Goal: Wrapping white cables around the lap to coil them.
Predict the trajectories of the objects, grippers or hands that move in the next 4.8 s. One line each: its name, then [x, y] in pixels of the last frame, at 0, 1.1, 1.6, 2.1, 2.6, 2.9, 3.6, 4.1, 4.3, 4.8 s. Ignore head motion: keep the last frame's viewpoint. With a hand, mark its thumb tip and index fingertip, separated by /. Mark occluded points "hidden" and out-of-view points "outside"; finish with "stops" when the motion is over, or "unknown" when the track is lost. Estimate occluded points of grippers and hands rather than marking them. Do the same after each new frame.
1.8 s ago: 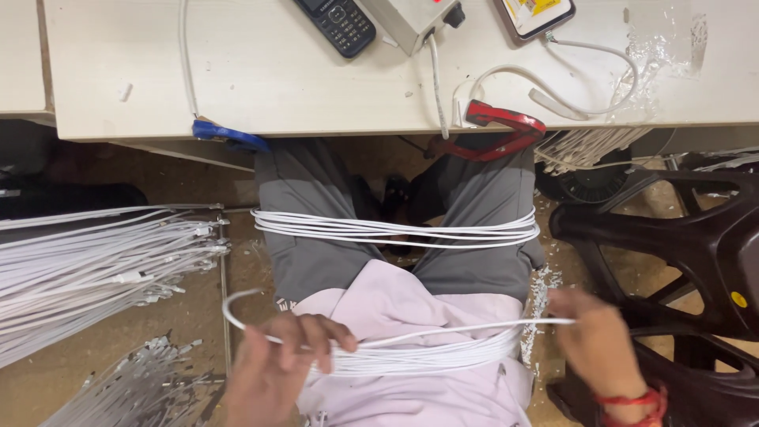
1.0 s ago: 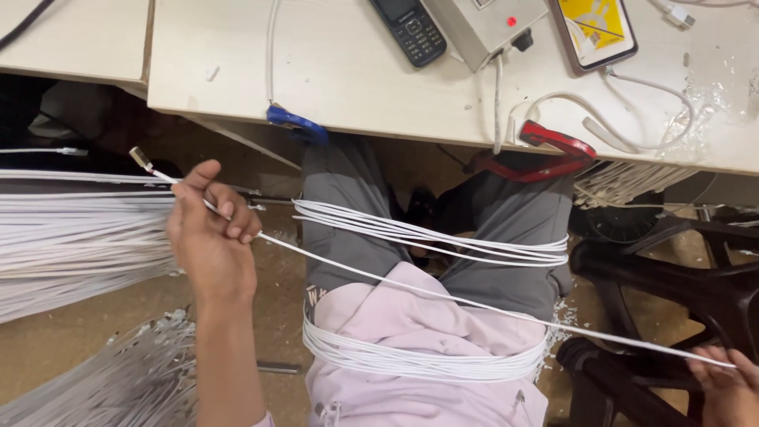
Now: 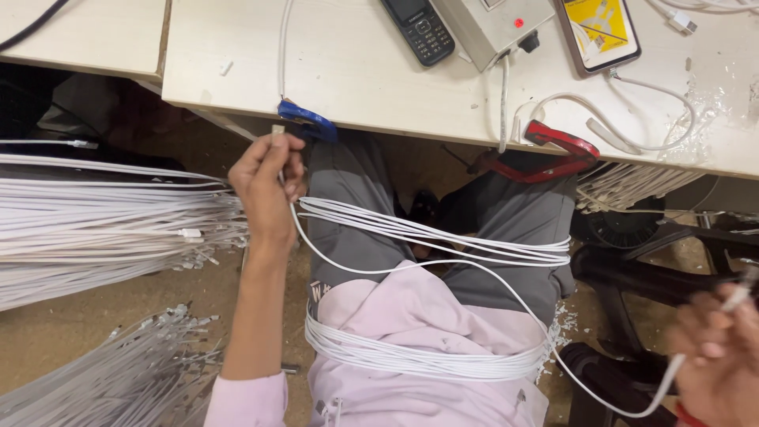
white USB cable: [480, 266] [483, 270] [491, 274] [505, 274] [505, 270] stops
left hand: [282, 138]/[298, 147] [290, 113]/[306, 129] [311, 151]/[319, 143] [327, 193]/[328, 182] [328, 192]/[331, 183] [327, 192]/[329, 183] stops
right hand: [746, 313]/[725, 306] [575, 284]/[556, 284] [549, 230]/[528, 235] [521, 163]/[496, 175] [530, 159]/[511, 173] [530, 159]/[509, 171] [534, 153]/[517, 168] [545, 154]/[498, 166] [569, 179]/[503, 182] [572, 188]/[513, 192]

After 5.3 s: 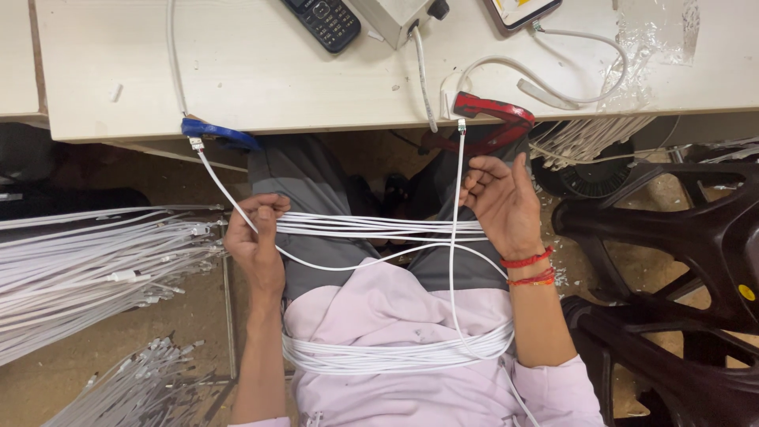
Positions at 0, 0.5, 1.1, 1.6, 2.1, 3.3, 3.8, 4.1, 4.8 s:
white USB cable: [470, 248] [472, 250] [471, 251] [460, 247] [466, 251] [421, 245] [394, 246] stops
left hand: [267, 208]/[273, 200] [268, 209]/[275, 200] [222, 176]/[237, 167] [189, 127]/[217, 140] [200, 129]/[220, 132] [7, 211]/[46, 200] [189, 190]/[109, 181] [248, 210]/[220, 192] [381, 356]/[379, 373]
right hand: [527, 155]/[474, 165] [525, 156]/[475, 166] [497, 129]/[447, 141] [459, 113]/[440, 131] [485, 158]/[463, 175] outside/[758, 178] [696, 198]/[689, 197] [436, 334]/[434, 318] [413, 348]/[416, 337]

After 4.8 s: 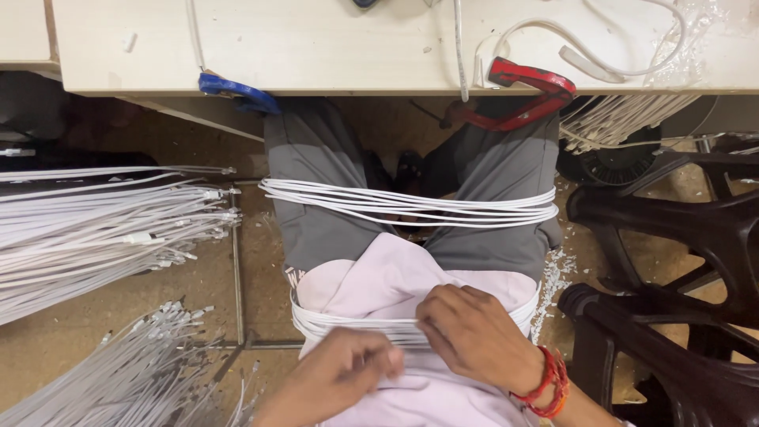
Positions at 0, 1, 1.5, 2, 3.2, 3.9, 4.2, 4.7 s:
white USB cable: [413, 321] [473, 273] [484, 261] [480, 271] [480, 248] [495, 236] stops
left hand: [390, 340]/[388, 356] [189, 222]/[234, 211] [183, 191]/[190, 187] [220, 118]/[232, 131] [215, 88]/[226, 101] [233, 139]/[260, 142] [236, 158]/[265, 161] [237, 166]/[265, 168]
right hand: [423, 333]/[427, 323] [706, 276]/[689, 264] unknown

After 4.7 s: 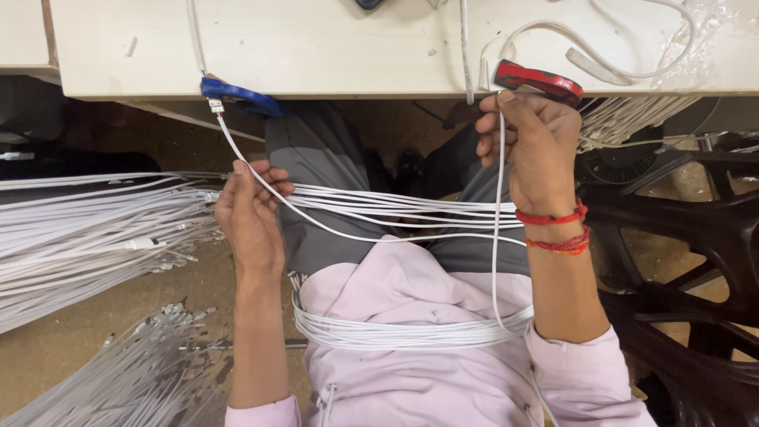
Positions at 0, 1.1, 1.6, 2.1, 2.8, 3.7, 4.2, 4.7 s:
white USB cable: [498, 237] [494, 229] [491, 230] [493, 232] [492, 230] [480, 227] [474, 226] [494, 232]
left hand: [236, 167]/[264, 169] [243, 187]/[289, 165] [260, 177]/[294, 170] [251, 180]/[290, 173] [243, 169]/[286, 163] [196, 79]/[231, 99] [206, 85]/[231, 105] [199, 97]/[228, 117]
right hand: [505, 93]/[488, 110] [532, 122]/[478, 133] [532, 123]/[477, 137] [524, 127]/[479, 138] [518, 123]/[473, 135] [491, 74]/[463, 97] [484, 123]/[461, 150] [699, 178]/[653, 213]

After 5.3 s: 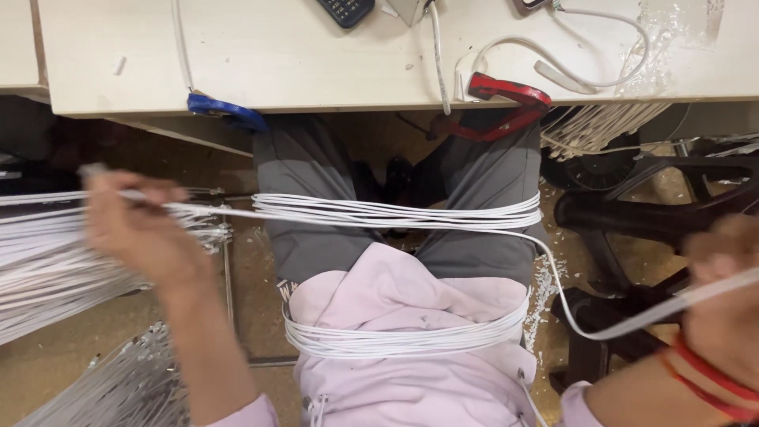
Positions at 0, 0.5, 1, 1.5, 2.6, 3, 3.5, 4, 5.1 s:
white USB cable: [463, 229] [425, 204] [425, 232] stops
white USB cable: hidden hidden hidden [403, 320] [419, 295] [433, 303] [445, 288] [445, 313] [452, 312]
left hand: [100, 177]/[139, 192] [50, 179]/[60, 196] [243, 196]/[180, 177] [360, 288]/[350, 271] [153, 280]/[203, 289] [99, 237]/[142, 221] [114, 219]/[155, 226] [185, 169]/[212, 185] [208, 116]/[236, 135]
right hand: outside/[745, 239] outside/[750, 192] [470, 294]/[464, 280] [418, 332]/[423, 320] [702, 267]/[703, 279] [684, 276]/[669, 280] unknown

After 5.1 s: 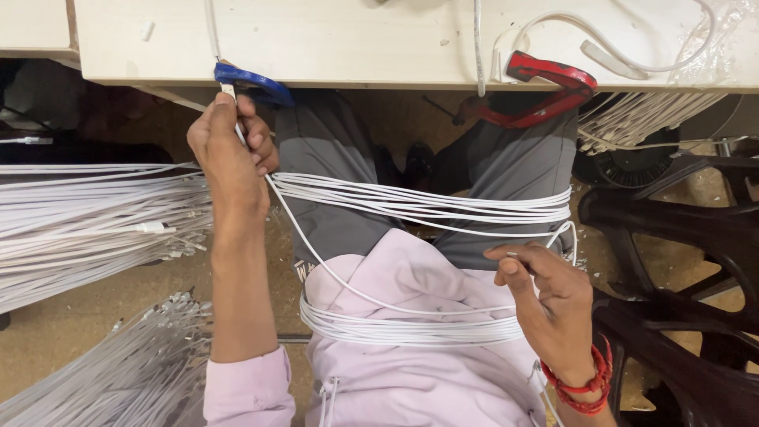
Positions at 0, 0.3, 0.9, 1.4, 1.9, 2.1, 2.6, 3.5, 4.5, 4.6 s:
left hand: [222, 94]/[250, 115] [224, 94]/[251, 118] [224, 87]/[248, 109] [220, 93]/[254, 116] [224, 83]/[250, 108] [219, 84]/[259, 109] [216, 128]/[278, 140] [222, 146]/[280, 155] [199, 141]/[229, 136] [182, 127]/[195, 117]
right hand: [502, 261]/[492, 255] [495, 262]/[483, 258] [492, 257]/[478, 253] [502, 247]/[482, 239] [523, 152]/[498, 166] [516, 111]/[492, 126] [519, 89]/[493, 104] [565, 79]/[505, 100] [560, 109]/[551, 107] [549, 102]/[552, 105]

